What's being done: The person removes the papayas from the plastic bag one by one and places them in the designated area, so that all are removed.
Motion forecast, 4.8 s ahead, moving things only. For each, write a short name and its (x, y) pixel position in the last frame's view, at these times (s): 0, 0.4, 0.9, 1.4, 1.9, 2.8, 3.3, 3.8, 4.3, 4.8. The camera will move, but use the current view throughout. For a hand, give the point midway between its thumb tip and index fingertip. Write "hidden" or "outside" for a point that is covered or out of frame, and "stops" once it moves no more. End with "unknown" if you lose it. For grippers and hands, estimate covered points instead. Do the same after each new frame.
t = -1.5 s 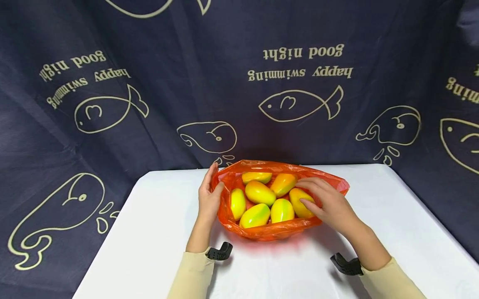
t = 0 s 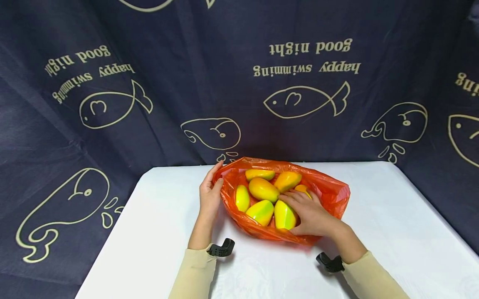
yellow-green papaya: (285, 215) (285, 213) (296, 199) (320, 180) (348, 168) (362, 178) (356, 192) (351, 192) stops
right hand: (285, 215) (283, 214) (292, 202) (318, 187) (346, 177) (357, 182) (352, 192) (352, 188) (352, 187) (355, 181)

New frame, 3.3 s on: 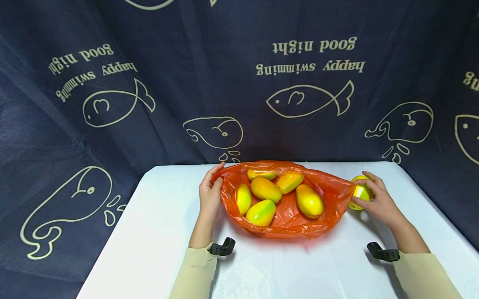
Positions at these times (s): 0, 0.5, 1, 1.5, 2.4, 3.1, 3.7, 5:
right hand: (355, 193) (355, 188) (355, 187) (358, 182) (332, 172) (284, 192) (260, 210) (259, 216)

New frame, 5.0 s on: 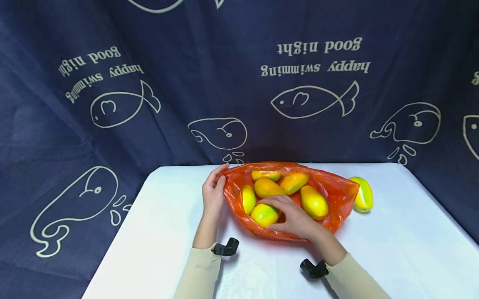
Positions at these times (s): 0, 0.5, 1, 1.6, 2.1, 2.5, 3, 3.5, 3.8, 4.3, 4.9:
yellow-green papaya: (266, 215) (271, 206) (288, 197) (326, 182) (351, 179) (367, 176) (384, 180) (390, 187) (391, 187) (389, 191) (388, 195)
right hand: (263, 217) (270, 206) (289, 195) (328, 179) (353, 173) (371, 170) (390, 176) (397, 184) (399, 185) (398, 188) (396, 192)

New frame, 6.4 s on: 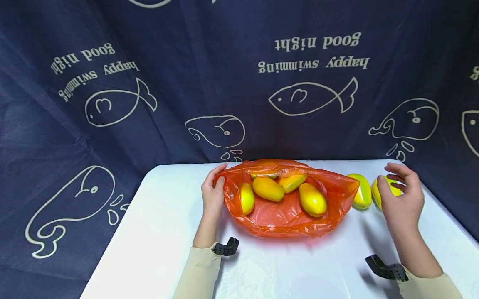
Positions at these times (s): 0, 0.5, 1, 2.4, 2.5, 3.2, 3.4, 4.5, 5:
yellow-orange papaya: (313, 199) (313, 199) (313, 199) (312, 200) (312, 200) (312, 195) (315, 192) (354, 172) (388, 172)
right hand: (389, 169) (349, 177) (324, 187) (312, 205) (312, 206) (313, 199) (316, 194) (359, 175) (394, 174)

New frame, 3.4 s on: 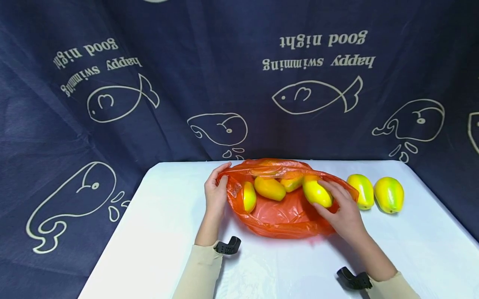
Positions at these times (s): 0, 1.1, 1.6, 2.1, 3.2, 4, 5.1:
yellow-orange papaya: (317, 192) (358, 172) (392, 173) (416, 182) (421, 203) stops
right hand: (318, 194) (363, 175) (398, 175) (424, 185) (432, 204) (428, 203) (407, 174)

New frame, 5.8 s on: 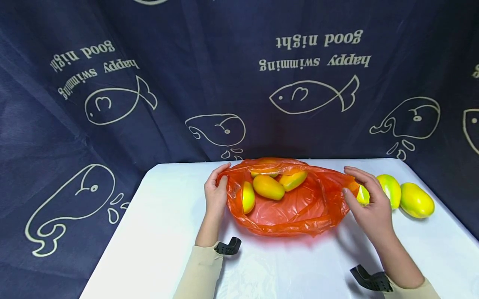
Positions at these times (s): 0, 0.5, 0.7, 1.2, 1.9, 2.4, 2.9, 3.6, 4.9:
yellow-orange papaya: (269, 188) (269, 188) (269, 188) (269, 188) (269, 188) (267, 187) (267, 188) (267, 189) (295, 192)
right hand: (347, 180) (315, 186) (306, 186) (288, 188) (277, 186) (270, 188) (270, 190) (272, 191) (303, 197)

